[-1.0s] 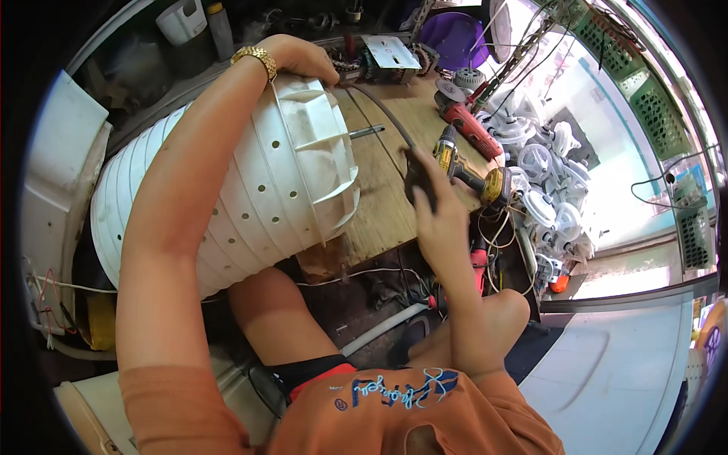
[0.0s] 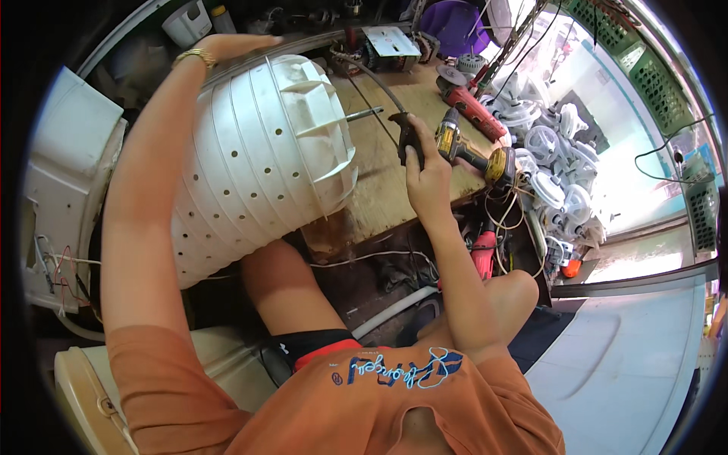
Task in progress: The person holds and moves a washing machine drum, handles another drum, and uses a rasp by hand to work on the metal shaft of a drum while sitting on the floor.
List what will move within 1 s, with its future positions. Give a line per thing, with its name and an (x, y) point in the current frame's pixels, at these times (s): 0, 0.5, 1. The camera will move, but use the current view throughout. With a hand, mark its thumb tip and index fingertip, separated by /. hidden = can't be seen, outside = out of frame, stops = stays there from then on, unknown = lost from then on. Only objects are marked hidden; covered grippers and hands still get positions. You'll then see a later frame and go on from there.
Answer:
white plastic washing machine drum: (248, 163) (262, 169) (265, 166)
hacksaw with black handle: (386, 108) (413, 120) (429, 119)
left hand: (270, 47)/(269, 48) (298, 71)/(286, 87) (288, 84)/(278, 98)
right hand: (410, 152)/(415, 117) (434, 172)/(441, 140) (445, 172)/(454, 139)

